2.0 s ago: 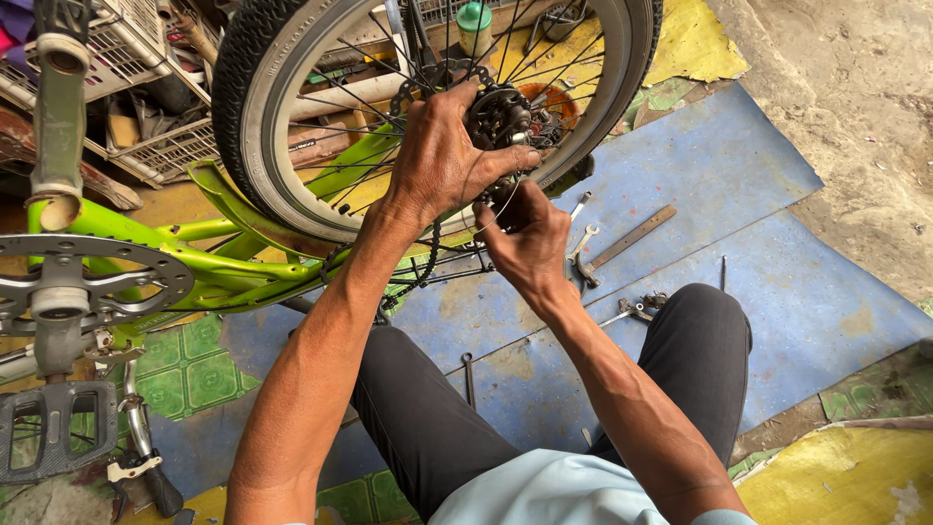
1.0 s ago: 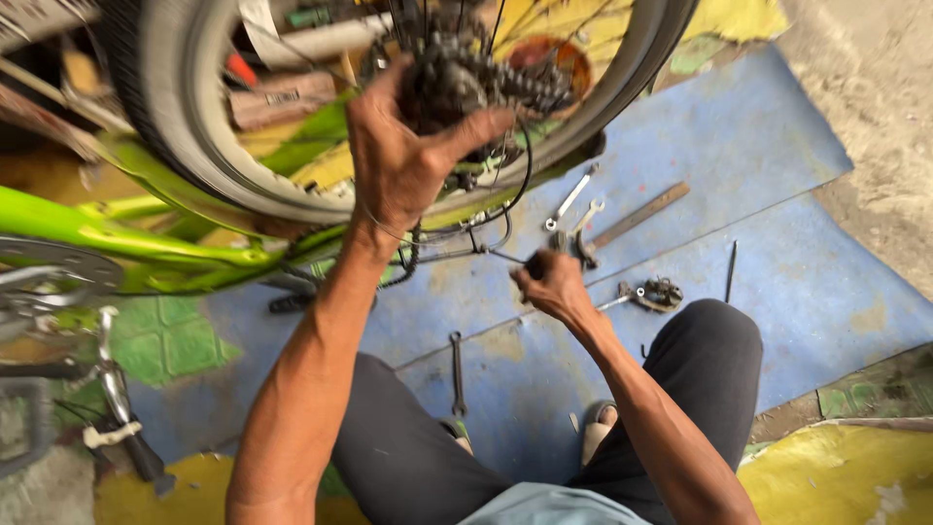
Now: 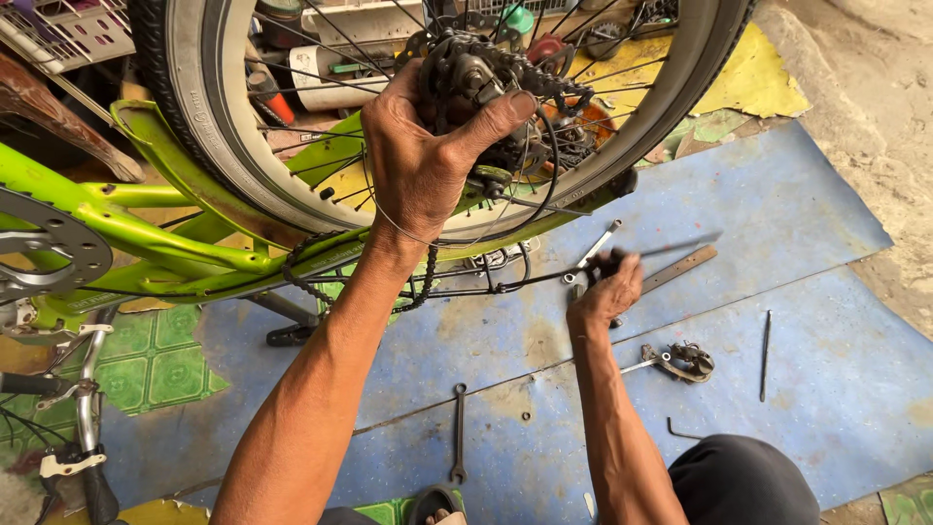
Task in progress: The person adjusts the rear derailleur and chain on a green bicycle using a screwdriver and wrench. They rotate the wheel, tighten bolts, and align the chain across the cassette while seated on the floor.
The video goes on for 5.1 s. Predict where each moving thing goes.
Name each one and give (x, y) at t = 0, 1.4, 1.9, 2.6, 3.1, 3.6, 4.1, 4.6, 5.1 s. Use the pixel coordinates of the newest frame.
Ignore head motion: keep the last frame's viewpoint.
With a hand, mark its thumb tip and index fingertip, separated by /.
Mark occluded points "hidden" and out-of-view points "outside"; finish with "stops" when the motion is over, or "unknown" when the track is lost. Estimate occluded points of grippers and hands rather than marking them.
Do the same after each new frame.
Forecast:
black rear derailleur: (474, 85) (481, 87) (491, 90) (506, 95) (516, 91) stops
black rack support strut: (547, 277) (498, 244) stops
small metal nut: (525, 416) (525, 416) (536, 408) (544, 296) (492, 201) (492, 191) (510, 188) (505, 195) (504, 193)
left hand: (516, 102)/(496, 79) (536, 116)/(499, 86) unknown
right hand: (639, 246)/(617, 240) (513, 248)/(523, 235) (523, 406)/(536, 397) (551, 297)/(561, 288) (515, 209)/(531, 193) (514, 201)/(531, 185) (524, 195)/(543, 207) (510, 199)/(540, 209) (510, 217)/(551, 210)

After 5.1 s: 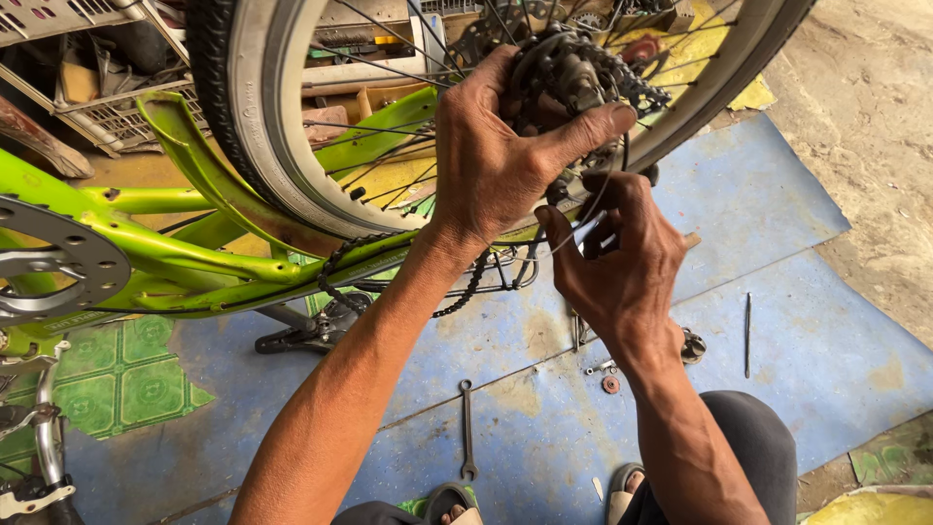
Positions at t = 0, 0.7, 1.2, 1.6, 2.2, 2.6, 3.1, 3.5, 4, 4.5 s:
black rear derailleur: (574, 85) (562, 86) (589, 85) (582, 89) (601, 91) (578, 89) (562, 123) (568, 124) (561, 128) (567, 117)
left hand: (618, 116)/(580, 84) (604, 115)/(569, 83) (628, 127)/(578, 76) (623, 134)/(574, 79) (648, 130)/(605, 39) (617, 129)/(593, 20) (607, 169)/(608, 48) (610, 166)/(600, 22) (595, 175)/(581, 72) (608, 154)/(569, 21)
right hand: (542, 213)/(584, 206) (554, 203)/(585, 205) (634, 157)/(681, 86) (590, 187)/(639, 127) (575, 167)/(594, 140) (551, 177)/(582, 148) (540, 195)/(572, 163) (535, 197)/(567, 171) (533, 201)/(560, 181) (539, 189)/(566, 166)

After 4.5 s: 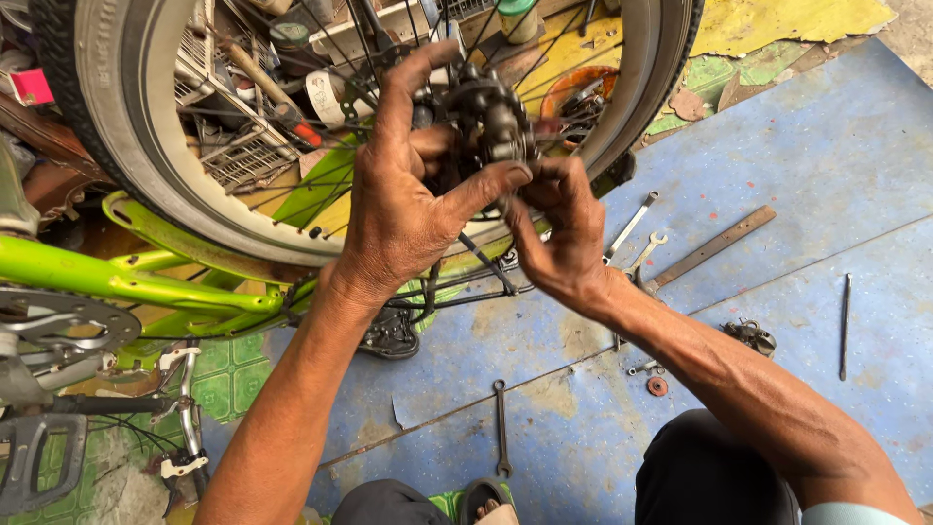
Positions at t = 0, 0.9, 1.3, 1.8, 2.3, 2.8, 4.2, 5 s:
black rear derailleur: (499, 131) (523, 133) (525, 136) (533, 139) (517, 143) (504, 148) (493, 154) (525, 146)
bicycle chain: (432, 289) (432, 289) (464, 284) (492, 240) (496, 228) (494, 232) (499, 249) (506, 244)
left hand: (520, 169)/(447, 51) (441, 266)/(431, 245) (430, 288)/(431, 283) (454, 262)/(447, 251) (453, 226)/(465, 206) (440, 228)/(461, 202) (451, 228)/(488, 235) (463, 225)/(507, 210)
right hand: (506, 199)/(529, 172) (520, 186)/(545, 158) (522, 187)/(548, 159) (525, 195)/(552, 167) (518, 191)/(544, 161) (510, 186)/(533, 153) (512, 200)/(526, 186) (531, 205)/(546, 194)

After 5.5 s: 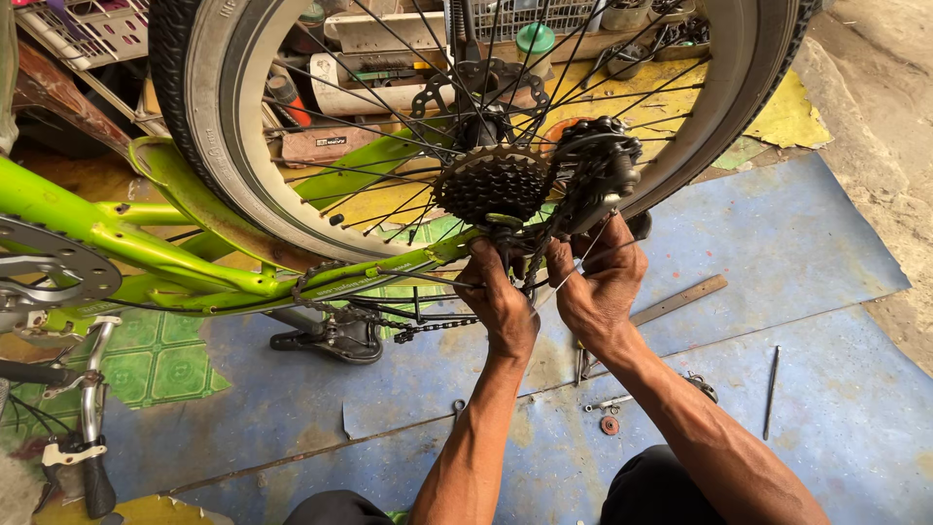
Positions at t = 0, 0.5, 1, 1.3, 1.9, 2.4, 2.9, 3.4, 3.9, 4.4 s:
black rear derailleur: (601, 178) (585, 179) (591, 180) (586, 180) (604, 187) (628, 221) (631, 232) (621, 240) stops
bicycle chain: (534, 265) (529, 270) (523, 286) (534, 301) stops
left hand: (483, 241)/(517, 244) (481, 244)/(523, 240) (481, 250)/(516, 238) (466, 303)/(445, 316) (565, 199)/(530, 143) (518, 242)/(526, 192) (469, 243)/(474, 201) (445, 263)/(421, 206) (439, 258)/(406, 197) (434, 255)/(396, 163)
right hand: (554, 235)/(567, 219) (542, 236)/(557, 220) (533, 235)/(546, 221) (529, 233)/(538, 222) (544, 217)/(556, 207) (562, 239)/(557, 229) (554, 252)/(545, 249) (701, 317)/(721, 301) (758, 404)/(773, 408) (764, 382)/(762, 379)

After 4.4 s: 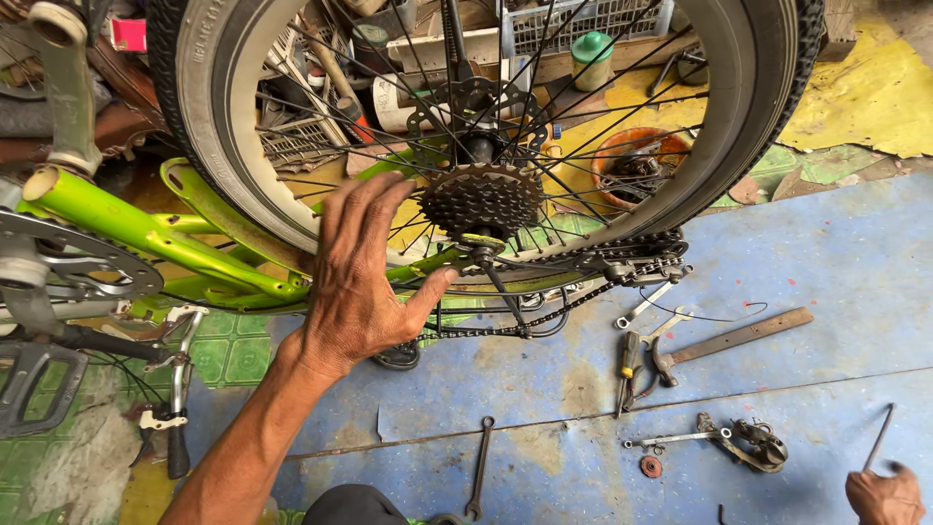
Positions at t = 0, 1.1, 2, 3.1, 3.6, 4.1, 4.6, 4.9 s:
thin dark metal rod tool: (878, 440) (641, 247) (632, 232) (642, 274) (614, 241) (592, 236) (589, 257) (581, 253)
left hand: (446, 271)/(405, 183) (464, 278)/(430, 187) (473, 279)/(431, 192) (473, 271)/(429, 186) (481, 271)/(438, 182) (485, 271)/(439, 182) (481, 272)/(437, 181) (477, 272)/(436, 184)
right hand: (861, 441)/(859, 437) (695, 258)/(694, 252) (695, 239)/(696, 230) (620, 274)/(584, 251) (593, 262)/(572, 243) (594, 255)/(568, 234) (577, 268)/(556, 247) (570, 263)/(544, 240)

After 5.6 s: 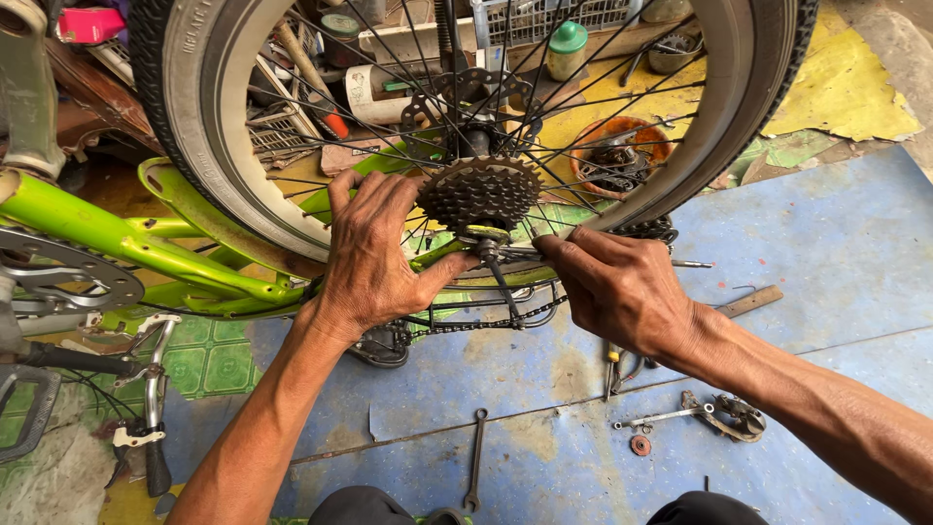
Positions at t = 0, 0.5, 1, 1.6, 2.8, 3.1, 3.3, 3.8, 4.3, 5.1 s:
dark combination wrench: (475, 459) (475, 459) (475, 459) (475, 459) (475, 459) (475, 459) (477, 458) (463, 413) (248, 324) (310, 285)
thin dark metal rod tool: (598, 258) (601, 269) (599, 271) (607, 269) (646, 272) (622, 261) (610, 261) (626, 277) (629, 269) (636, 264)
left hand: (472, 262)/(432, 185) (468, 260)/(439, 185) (473, 264)/(433, 193) (489, 271)/(440, 171) (482, 437)/(463, 421) (492, 441)/(465, 425) (500, 449)/(469, 437) (483, 407)/(485, 409) (390, 288)/(388, 269) (408, 255)/(413, 244)
right hand: (566, 268)/(541, 242) (562, 274)/(539, 244) (562, 272)/(539, 247) (571, 263)/(553, 243) (604, 246)/(584, 237) (586, 240)/(566, 234) (582, 252)/(562, 244) (581, 256)/(559, 240) (600, 253)/(577, 236) (601, 249)/(585, 232)

